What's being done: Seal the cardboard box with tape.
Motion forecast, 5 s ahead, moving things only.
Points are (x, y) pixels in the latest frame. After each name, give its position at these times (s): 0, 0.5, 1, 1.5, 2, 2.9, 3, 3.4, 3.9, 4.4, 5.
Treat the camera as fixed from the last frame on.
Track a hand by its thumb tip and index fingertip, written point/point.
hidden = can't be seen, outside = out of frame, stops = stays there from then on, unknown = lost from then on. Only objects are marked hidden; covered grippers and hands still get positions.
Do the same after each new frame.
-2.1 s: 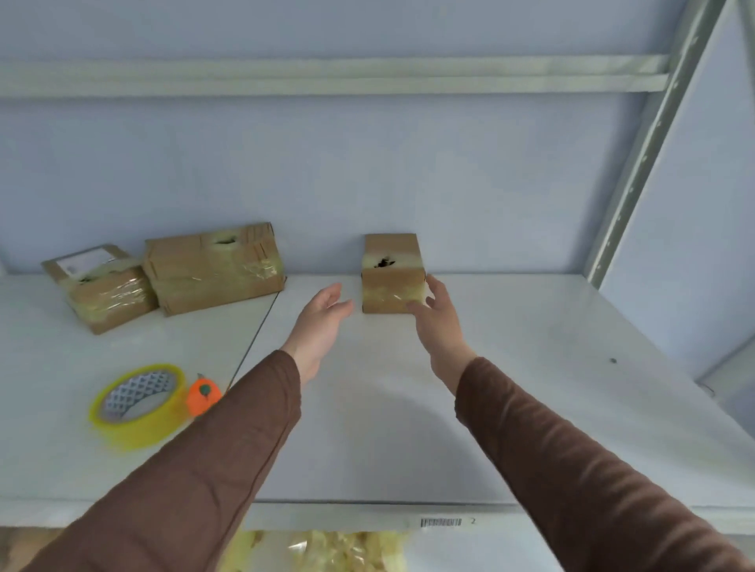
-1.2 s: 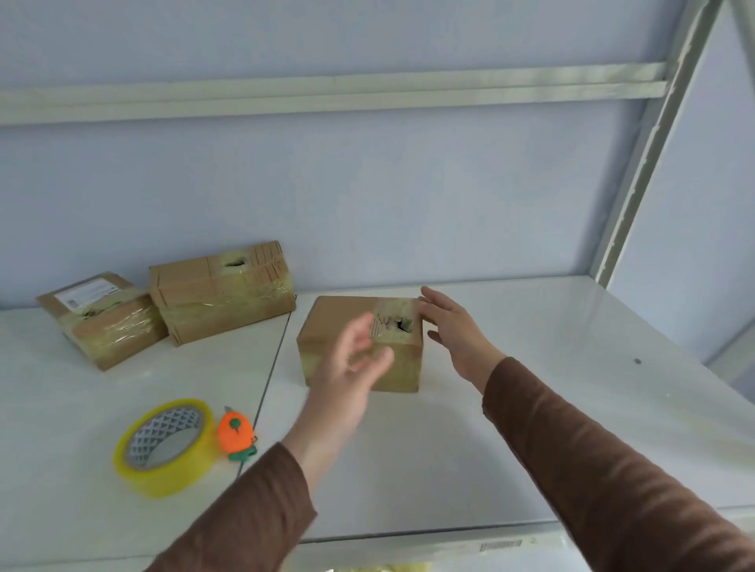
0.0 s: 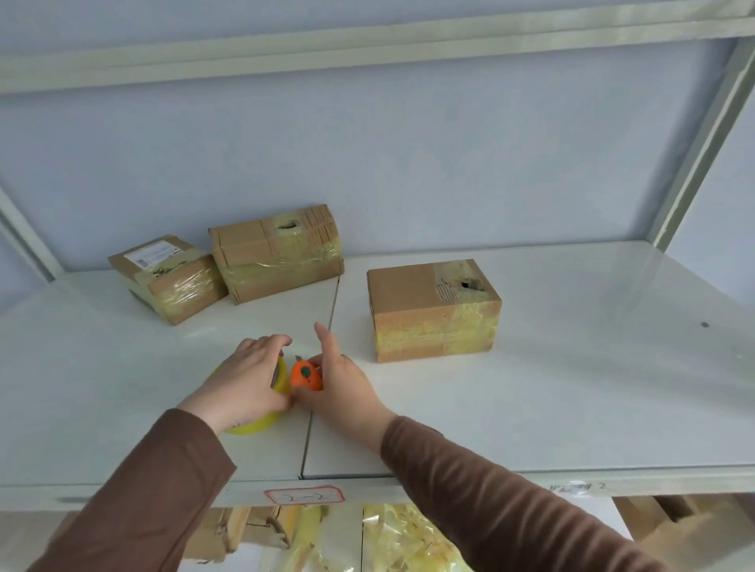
small brown cardboard box: (433, 310) (433, 310) (433, 310) (433, 310) (433, 310) (433, 310) (433, 310) (435, 311) (422, 303) (422, 310) (422, 287)
roll of yellow packing tape: (260, 395) (320, 397) (403, 400) (468, 383) (525, 400) (550, 401) (551, 402) (548, 387) (524, 291) (513, 261) (504, 364)
small orange box cutter: (306, 376) (363, 345) (546, 310) (533, 422) (579, 384) (573, 359) (572, 362) (579, 355) (579, 283) (538, 301) (529, 371)
left hand: (291, 400)/(290, 336) (358, 370)/(351, 366) (432, 355)/(424, 367) (461, 298)/(463, 319) (470, 229)/(472, 245) (441, 225)/(431, 208) (469, 243)/(463, 222) (461, 312)/(464, 258) (435, 261)/(466, 246) (450, 294)/(466, 265) (437, 284)/(463, 246)
right hand: (294, 387)/(318, 322) (330, 342)/(365, 355) (511, 280)/(520, 325) (488, 404)/(492, 327) (519, 374)/(504, 332) (519, 361)/(504, 347) (519, 362)/(504, 349) (524, 351)/(510, 328) (524, 281)/(526, 247) (496, 285)/(542, 228) (490, 353)/(496, 309)

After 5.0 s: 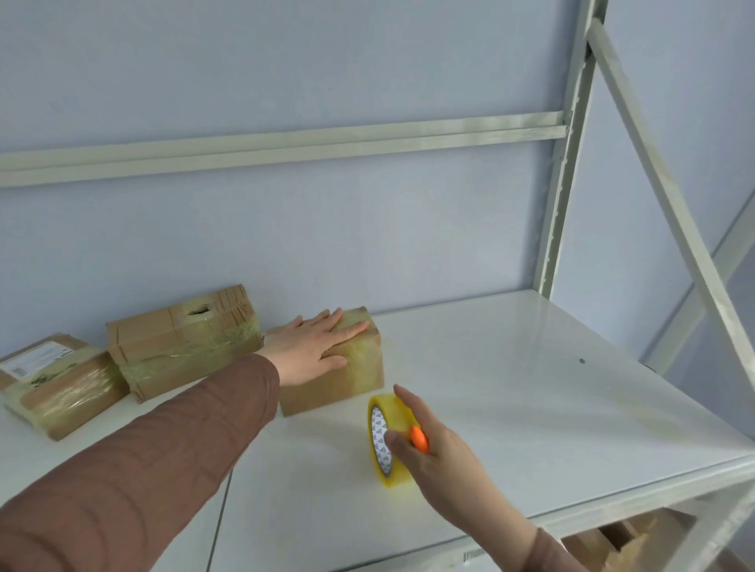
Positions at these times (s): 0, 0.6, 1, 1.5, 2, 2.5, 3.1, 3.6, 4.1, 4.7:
roll of yellow packing tape: (393, 439) (392, 437) (391, 440) (390, 439) (389, 435) (331, 467) (328, 477) (371, 417) (382, 417) (384, 414)
small orange box cutter: (419, 440) (443, 367) (398, 346) (384, 347) (395, 331) (377, 336) (374, 352) (412, 430) (426, 440) (413, 386)
left hand: (346, 357)/(365, 317) (378, 388)/(380, 391) (379, 388)/(393, 394) (376, 385)/(394, 393) (372, 387)/(390, 392) (344, 406)/(358, 420) (342, 404)/(353, 418) (370, 359)/(377, 362) (376, 363)/(376, 357) (349, 291)/(355, 307)
right hand: (389, 425)/(391, 379) (418, 372)/(430, 349) (396, 353)/(395, 346) (380, 349)/(384, 344) (394, 333)/(396, 325) (367, 343)/(372, 339) (369, 360)/(373, 344) (384, 433)/(402, 426) (391, 440)/(415, 431) (379, 382)/(385, 359)

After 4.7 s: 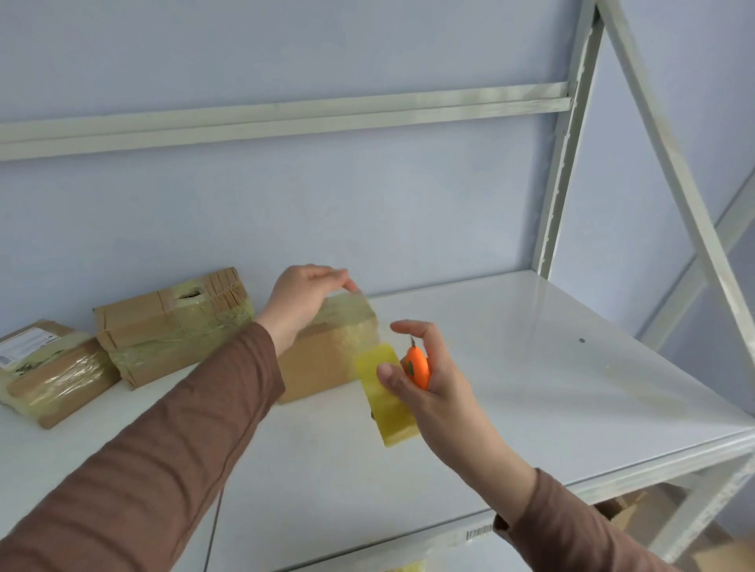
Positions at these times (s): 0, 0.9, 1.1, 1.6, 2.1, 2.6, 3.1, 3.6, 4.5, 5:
small brown cardboard box: (324, 348) (324, 348) (324, 348) (321, 344) (313, 350) (318, 353) (310, 360) (314, 362) (309, 363) (319, 360)
roll of yellow packing tape: (387, 395) (384, 391) (384, 391) (385, 393) (380, 352) (351, 304) (347, 307) (390, 400) (346, 305) (395, 393)
small orange box cutter: (418, 367) (402, 349) (401, 350) (402, 354) (402, 317) (388, 308) (384, 315) (416, 380) (384, 314) (429, 363)
left hand: (348, 271)/(354, 288) (326, 280)/(309, 260) (342, 270)/(339, 254) (352, 350)/(356, 285) (348, 326)/(364, 309) (344, 346)/(344, 289) (338, 350)/(352, 318) (338, 361)/(360, 317) (327, 342)/(341, 312) (332, 336)/(352, 301)
right hand: (382, 363)/(388, 339) (375, 345)/(366, 345) (375, 347)/(365, 347) (376, 351)/(367, 352) (375, 310)/(366, 304) (363, 300)/(365, 265) (353, 312)/(359, 318) (381, 383)/(386, 387) (358, 313)/(356, 311) (399, 363)/(389, 344)

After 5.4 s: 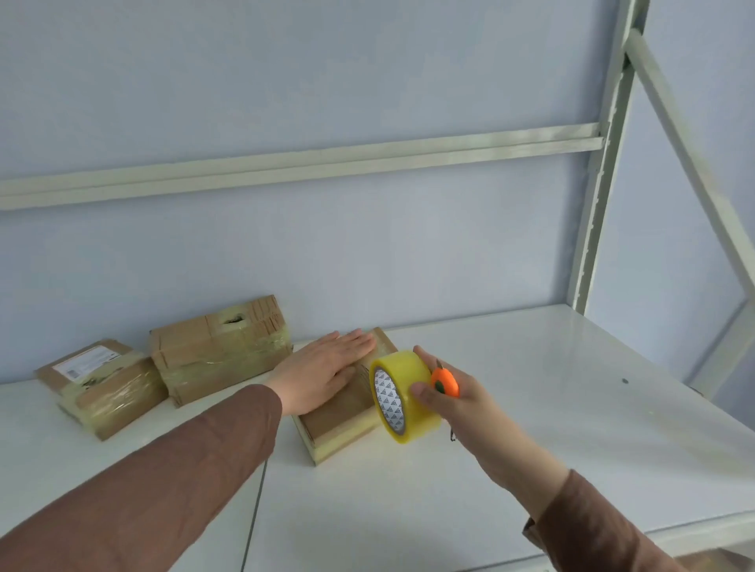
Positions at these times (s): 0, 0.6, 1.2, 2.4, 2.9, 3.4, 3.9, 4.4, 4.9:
small brown cardboard box: (340, 397) (350, 393) (348, 380) (342, 383) stops
roll of yellow packing tape: (405, 395) (420, 457) (405, 461) (406, 461) (394, 471) (247, 528) (142, 529) (132, 521) (132, 521)
small orange box cutter: (445, 382) (444, 421) (436, 438) (391, 388) (392, 353) (300, 416) (199, 500) stops
left hand: (354, 365)/(376, 335) (360, 387)/(388, 359) (358, 381)/(367, 334) (390, 412)/(404, 417) (395, 420)/(410, 430) (290, 453)/(301, 473) (187, 521)/(211, 446) (268, 422)/(278, 368) (368, 366)/(362, 365)
right hand: (409, 382)/(407, 348) (414, 420)/(406, 402) (404, 428)/(402, 398) (391, 385)/(387, 378) (386, 357)/(394, 357) (278, 443)/(298, 416) (194, 502)/(202, 481) (333, 374)/(321, 365) (385, 363)/(388, 367)

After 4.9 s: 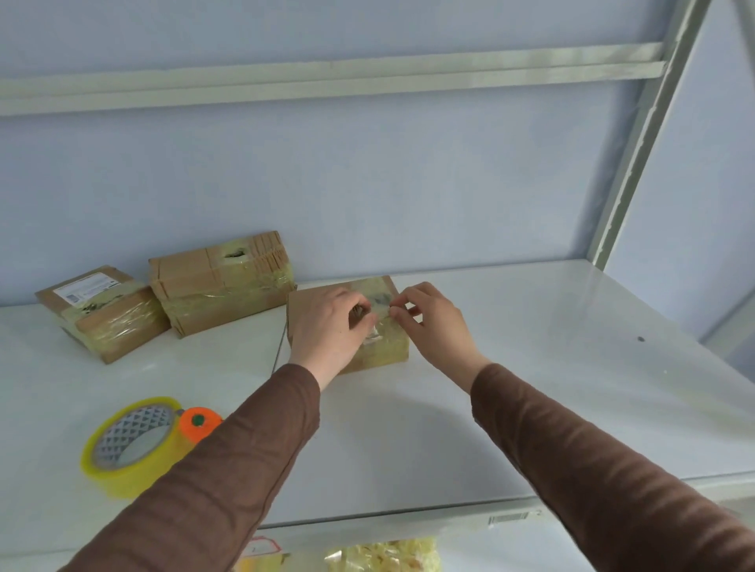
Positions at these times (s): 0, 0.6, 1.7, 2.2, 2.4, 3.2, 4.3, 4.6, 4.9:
small brown cardboard box: (350, 324) (347, 326) (371, 360) (369, 358) (372, 358) (376, 378) (404, 387) stops
left hand: (375, 310)/(368, 309) (371, 348)/(363, 319) (366, 378)/(359, 309) (364, 350)/(345, 289) (319, 312)/(310, 307) (347, 348)/(333, 334) (398, 402)/(383, 339) (395, 399)/(384, 340) (330, 350)/(364, 355)
right hand: (392, 308)/(395, 312) (382, 350)/(395, 317) (398, 371)/(389, 309) (394, 355)/(393, 294) (422, 302)/(402, 310) (408, 339)/(414, 326) (428, 396)/(417, 334) (427, 395)/(415, 339) (462, 336)/(442, 323)

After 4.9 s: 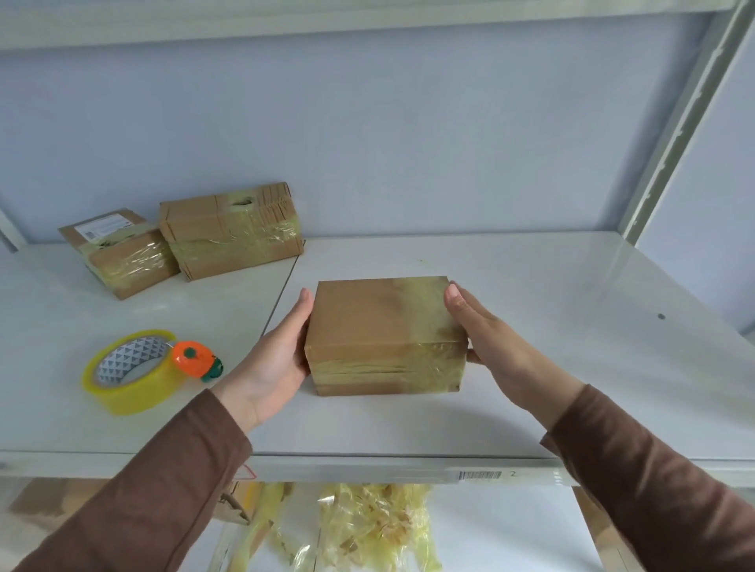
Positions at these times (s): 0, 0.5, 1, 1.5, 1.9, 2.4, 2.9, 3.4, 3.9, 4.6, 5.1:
small brown cardboard box: (386, 336) (387, 339) (386, 324) (387, 302) (374, 298) stops
roll of yellow packing tape: (137, 370) (137, 370) (137, 370) (137, 370) (137, 370) (148, 372) (202, 370) (232, 373) (322, 366) (399, 406) (395, 412)
small orange box cutter: (196, 360) (196, 360) (196, 360) (196, 360) (196, 360) (200, 354) (253, 330) (320, 302) (371, 404) (439, 359) (441, 366)
left hand: (313, 291)/(353, 303) (342, 301)/(333, 270) (340, 295)/(332, 284) (358, 299)/(357, 284) (322, 308)/(310, 264) (186, 384)/(185, 318) (232, 361)/(231, 346) (258, 337)/(269, 339) (340, 274)/(350, 298) (392, 214)/(390, 219) (389, 228)/(383, 190)
right hand: (449, 285)/(437, 276) (446, 298)/(453, 260) (418, 268)/(446, 241) (399, 277)/(391, 264) (360, 260)/(353, 208) (189, 367)/(204, 314) (233, 340)/(239, 331) (261, 295)/(308, 305) (309, 389)/(328, 310) (390, 343)/(374, 336) (396, 346)/(382, 340)

